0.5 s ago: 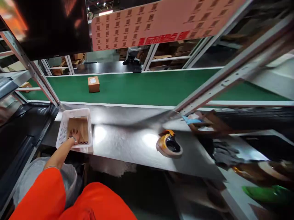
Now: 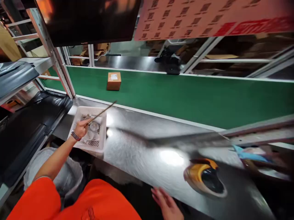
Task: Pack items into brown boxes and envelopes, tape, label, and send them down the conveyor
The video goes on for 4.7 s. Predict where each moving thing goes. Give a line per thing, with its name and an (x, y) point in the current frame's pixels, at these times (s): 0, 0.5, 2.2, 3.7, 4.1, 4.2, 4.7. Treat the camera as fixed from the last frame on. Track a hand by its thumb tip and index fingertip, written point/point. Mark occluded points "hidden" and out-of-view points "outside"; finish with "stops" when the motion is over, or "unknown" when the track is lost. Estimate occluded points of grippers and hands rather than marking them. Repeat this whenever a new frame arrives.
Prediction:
brown folding cardboard box: (99, 114) (165, 177) (190, 183) (198, 187) (193, 185) stops
yellow tape dispenser: (205, 177) (205, 177) (211, 180) hidden (199, 181) (198, 183) (198, 183)
left hand: (88, 127)/(93, 123) (139, 164)/(135, 156) (166, 166)/(157, 155) (167, 151)/(169, 160) (147, 145)/(148, 152) (141, 147)/(142, 153) (149, 150)/(147, 156)
right hand: (157, 190)/(159, 188) (185, 175)/(181, 172) (200, 179)/(212, 179) unknown

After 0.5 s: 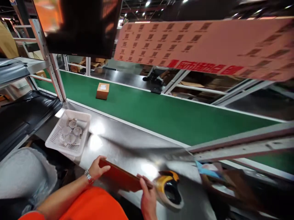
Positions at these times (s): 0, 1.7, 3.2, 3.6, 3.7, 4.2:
brown folding cardboard box: (122, 176) (144, 184) (145, 186) (141, 184) stops
yellow tape dispenser: (169, 189) (168, 187) hidden (153, 184) (153, 187) (152, 186)
left hand: (108, 166)/(107, 159) (132, 171)/(127, 161) (134, 157)/(134, 165) (119, 151)/(120, 157) (115, 152)/(115, 158) (120, 156)/(119, 161)
right hand: (142, 178)/(142, 177) (158, 185)/(170, 187) unknown

